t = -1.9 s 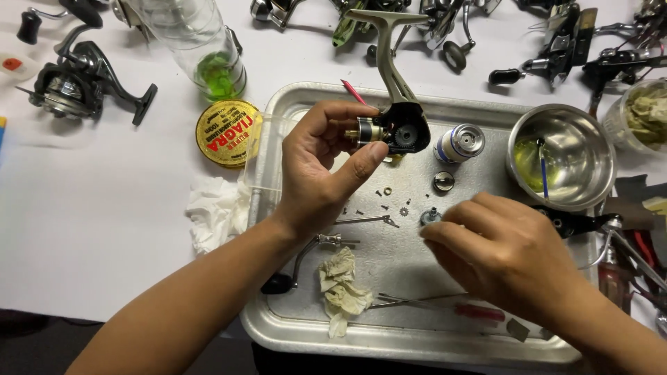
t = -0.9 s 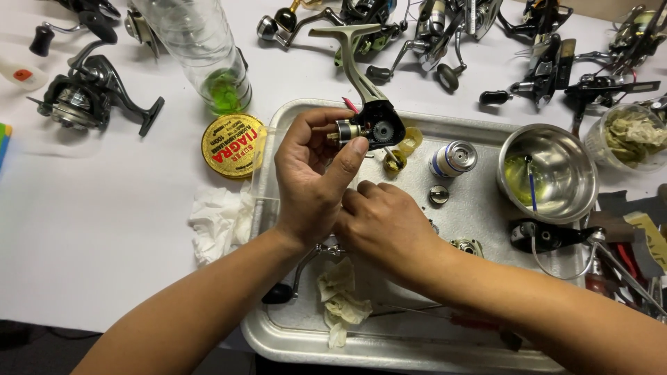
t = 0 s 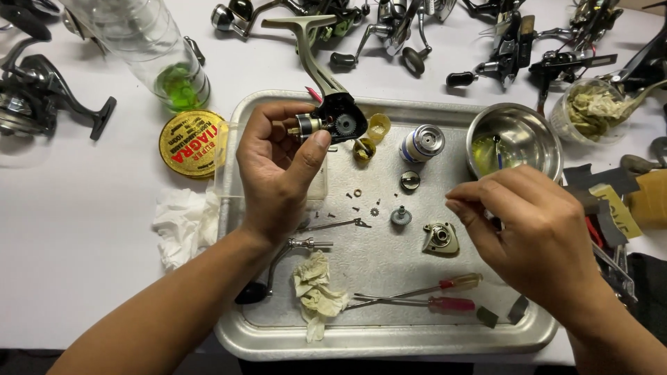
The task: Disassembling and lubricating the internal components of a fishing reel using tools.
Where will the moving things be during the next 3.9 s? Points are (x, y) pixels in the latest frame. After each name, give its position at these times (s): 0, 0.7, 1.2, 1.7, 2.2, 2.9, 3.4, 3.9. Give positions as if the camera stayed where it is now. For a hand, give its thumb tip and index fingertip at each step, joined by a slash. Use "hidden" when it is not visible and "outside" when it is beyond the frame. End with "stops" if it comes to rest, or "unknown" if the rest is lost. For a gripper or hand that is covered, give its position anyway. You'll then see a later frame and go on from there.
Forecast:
open fishing reel body with grey foot: (336, 112) (347, 123) (351, 128) (352, 130) stops
left hand: (323, 135)/(310, 113) (335, 145)/(320, 121) (341, 150)/(328, 126) stops
right hand: (449, 199)/(455, 197) (372, 219)/(378, 227) (369, 219)/(375, 232) (376, 212)/(385, 222) (354, 221)/(367, 226) (355, 227)/(357, 226) (357, 227)/(364, 224) (355, 231)/(359, 231)

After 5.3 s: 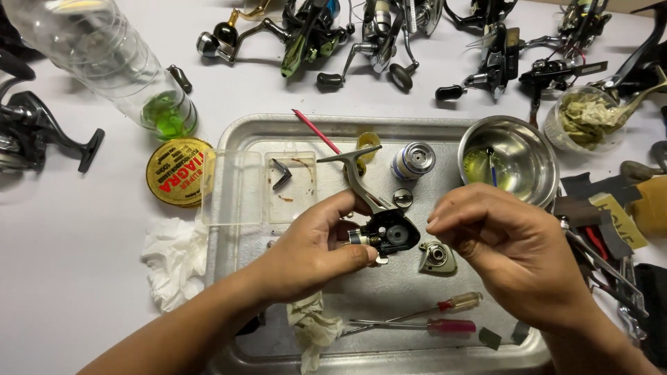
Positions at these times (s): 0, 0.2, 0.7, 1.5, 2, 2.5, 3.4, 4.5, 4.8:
open fishing reel body with grey foot: (388, 226) (384, 231) (375, 232) (369, 229) stops
small metal slider piece: hidden (420, 231) (398, 234) (378, 239) (384, 232) hidden hidden hidden hidden
left hand: (378, 252)/(387, 218) (372, 252)/(386, 222) (373, 237)/(382, 228) (374, 231)/(360, 244) (370, 232)/(373, 230) (372, 234)/(378, 238) (372, 231)/(378, 233) (372, 236)/(366, 248) (371, 240)/(372, 244)
right hand: (444, 233)/(435, 235) (436, 235)/(421, 227) (399, 244)/(405, 236) (381, 242)/(394, 253) (392, 234)/(413, 237) (392, 230)/(424, 242) (390, 229)/(411, 241) (384, 239)/(388, 225) (386, 239)/(390, 227)

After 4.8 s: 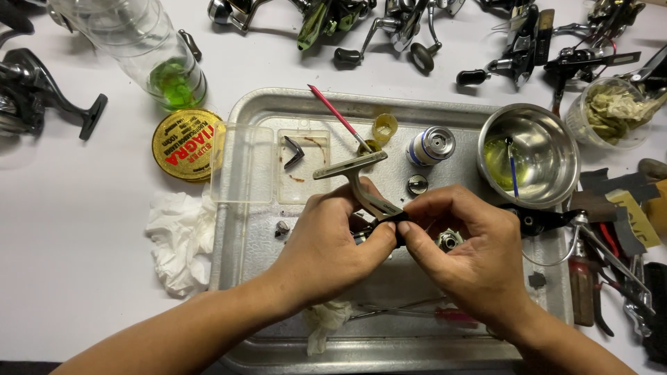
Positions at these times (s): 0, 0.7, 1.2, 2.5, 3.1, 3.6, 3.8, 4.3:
open fishing reel body with grey foot: (387, 217) (382, 220) (386, 221) (355, 175) (343, 169) (340, 176) stops
left hand: (390, 224)/(389, 229) (390, 231)/(387, 233) (388, 229)/(386, 235) (324, 131)/(368, 149) (315, 119)/(364, 124) (320, 125)/(369, 129) (325, 127)/(373, 131) (321, 129)/(367, 132)
right hand: (404, 224)/(408, 212) (403, 229)/(410, 227) (405, 232)/(407, 222) (483, 203)/(466, 202) (439, 197)/(435, 195) (390, 216)/(396, 207) (387, 212)/(395, 208) (404, 215)/(404, 208)

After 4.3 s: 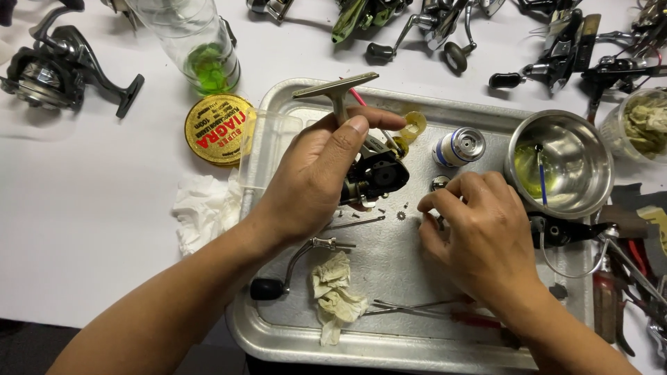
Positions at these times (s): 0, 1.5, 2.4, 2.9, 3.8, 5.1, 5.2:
open fishing reel body with grey foot: (375, 169) (379, 173) (408, 227) (407, 245) (408, 255) (349, 136) (348, 137)
tiny screw: (405, 205) (463, 221) (459, 244) (453, 241) (447, 237) hidden hidden
left hand: (363, 120)/(406, 127) (367, 126)/(410, 132) (410, 194)/(426, 208) (418, 213)/(431, 228) (422, 232)/(438, 241) (347, 100)/(364, 117) (347, 101)/(362, 120)
right hand: (428, 215)/(430, 208) (470, 220)/(469, 223) (474, 239)/(459, 242) (463, 242)/(454, 243) (455, 236)/(448, 238) (365, 208)/(371, 208) (352, 209)/(355, 211)

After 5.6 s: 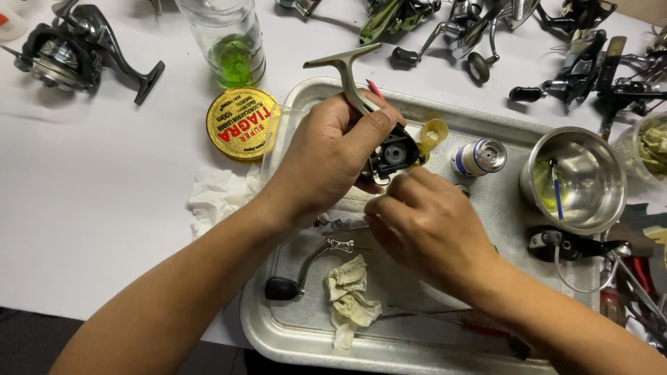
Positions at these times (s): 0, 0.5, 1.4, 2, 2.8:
open fishing reel body with grey foot: (389, 146) (420, 188) (441, 254) (429, 227) (406, 188)
tiny screw: hidden (512, 233) (487, 256) (480, 251) (519, 250)
left hand: (397, 110)/(401, 124) (421, 159)/(435, 167) (446, 222)/(469, 241) (430, 196)/(452, 213) (408, 154)/(431, 173)
right hand: (368, 208)/(377, 214) (517, 232)/(518, 237) (493, 251)/(481, 256) (483, 249)/(482, 245) (530, 253)/(533, 249)

